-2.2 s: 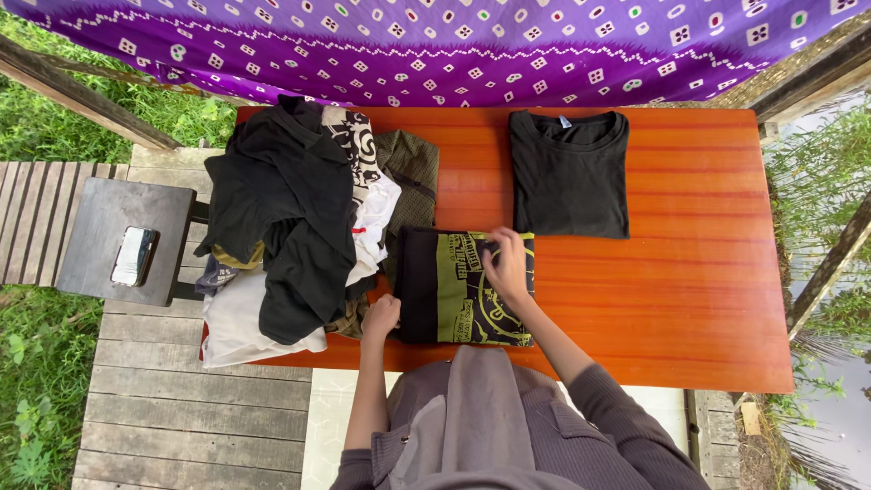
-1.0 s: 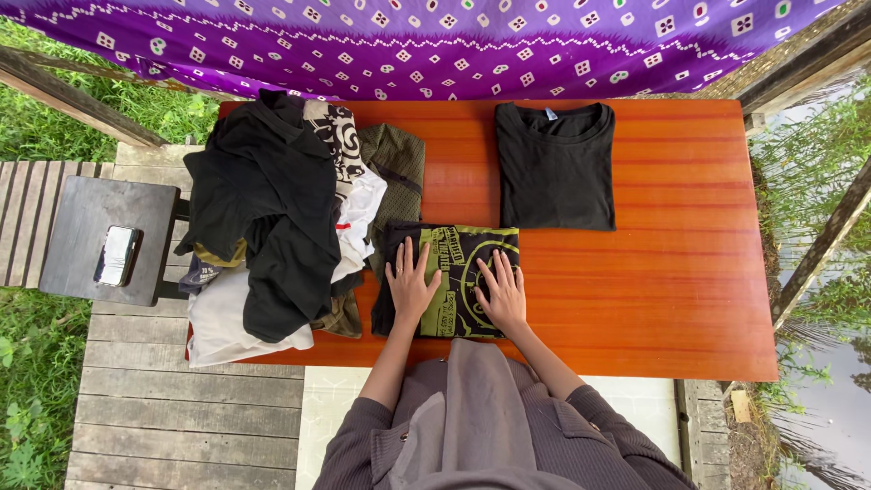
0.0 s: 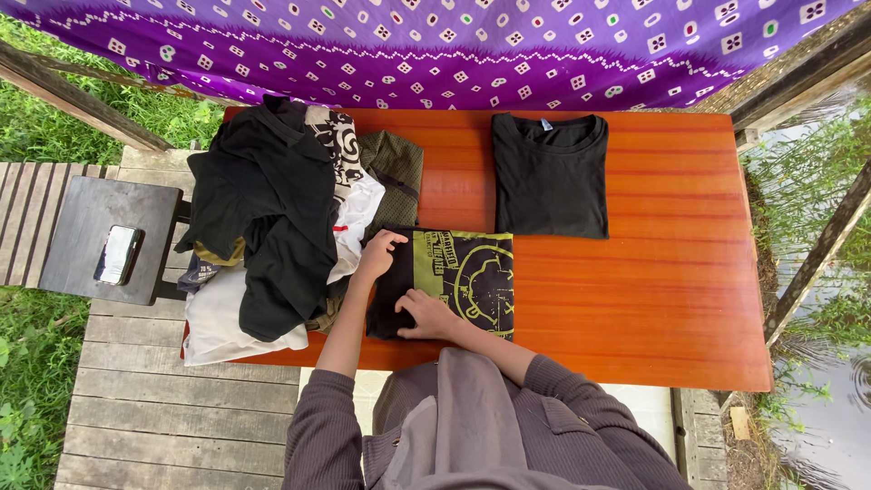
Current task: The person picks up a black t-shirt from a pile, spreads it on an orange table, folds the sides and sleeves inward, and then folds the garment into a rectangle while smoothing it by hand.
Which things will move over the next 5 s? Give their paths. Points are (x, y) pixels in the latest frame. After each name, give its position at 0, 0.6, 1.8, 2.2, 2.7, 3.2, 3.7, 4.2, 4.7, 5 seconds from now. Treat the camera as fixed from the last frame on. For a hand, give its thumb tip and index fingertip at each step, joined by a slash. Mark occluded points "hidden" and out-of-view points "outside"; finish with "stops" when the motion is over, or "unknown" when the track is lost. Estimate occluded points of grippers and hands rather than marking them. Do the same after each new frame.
black Nirvana t-shirt with yellow-green print: (444, 283) (447, 274) (475, 273) stops
left hand: (385, 255)/(404, 241) (380, 257)/(402, 240) (443, 213)/(439, 203) (422, 251)/(416, 238) (431, 298)/(420, 298) (423, 308)/(424, 297) (426, 282)/(428, 278) (431, 222)/(425, 219) (431, 209)/(431, 207) (438, 207)/(436, 208)
right hand: (402, 332)/(402, 310) (419, 294)/(424, 281) (517, 226)/(522, 213) (542, 255)/(544, 247) (521, 304)/(530, 313) (528, 320)/(525, 323) (532, 294)/(524, 302) (536, 226)/(537, 220) (527, 221)/(530, 217) (527, 217)/(529, 220)

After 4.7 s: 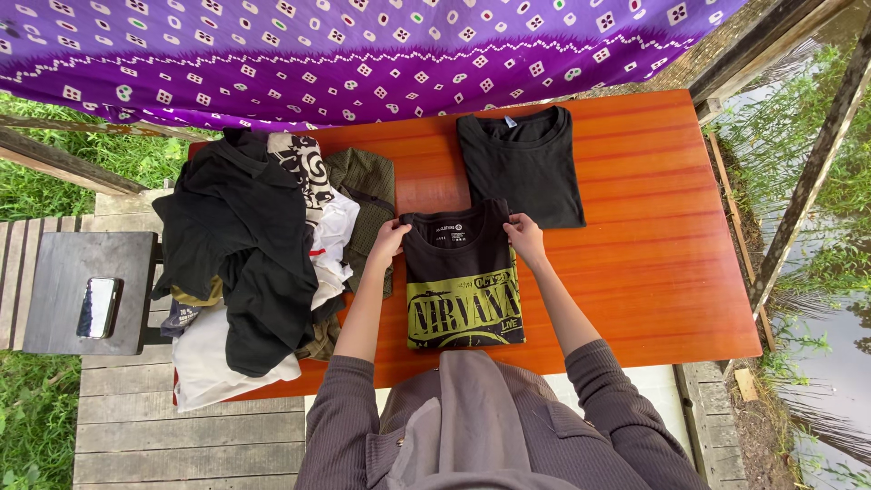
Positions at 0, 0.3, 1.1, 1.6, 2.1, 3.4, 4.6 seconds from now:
left hand: (408, 222)/(409, 220) (415, 220)/(413, 220) (414, 211)/(415, 212) (412, 242)/(395, 229) (413, 291)/(411, 295) (441, 267)/(423, 244) (422, 288)/(401, 269)
right hand: (504, 223)/(508, 218) (504, 219)/(506, 221) (515, 198)/(515, 199) (523, 247)/(520, 240) (519, 273)/(523, 274) (489, 274)/(505, 247) (513, 282)/(521, 270)

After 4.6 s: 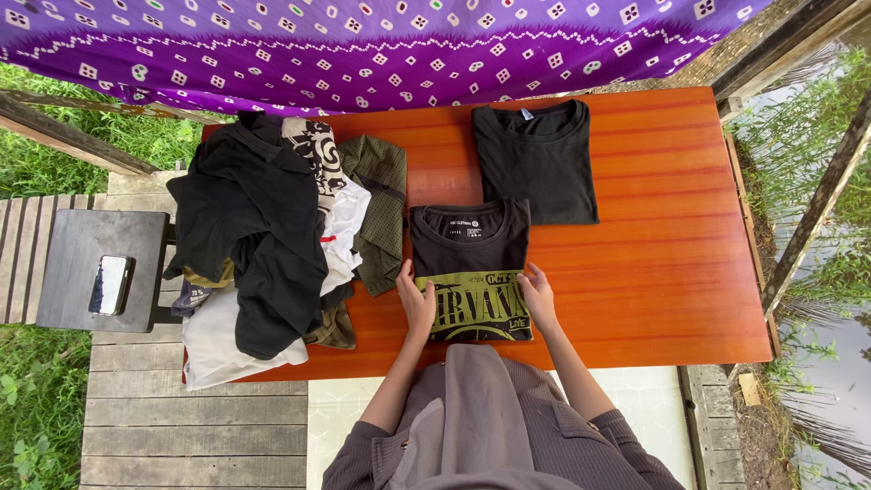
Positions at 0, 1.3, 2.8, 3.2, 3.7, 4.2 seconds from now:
black Nirvana t-shirt with yellow-green print: (470, 272) (458, 272) (532, 166) (540, 140) (530, 154) (530, 156)
left hand: (429, 279)/(409, 260) (429, 283)/(413, 267) (493, 203)/(489, 201) (505, 147)/(508, 135) (487, 202)/(483, 196) (484, 209)/(484, 210)
right hand: (520, 275)/(529, 263) (493, 269)/(503, 242) (581, 201)/(578, 205) (595, 138)/(597, 142) (587, 200)/(580, 201) (591, 210)/(587, 209)

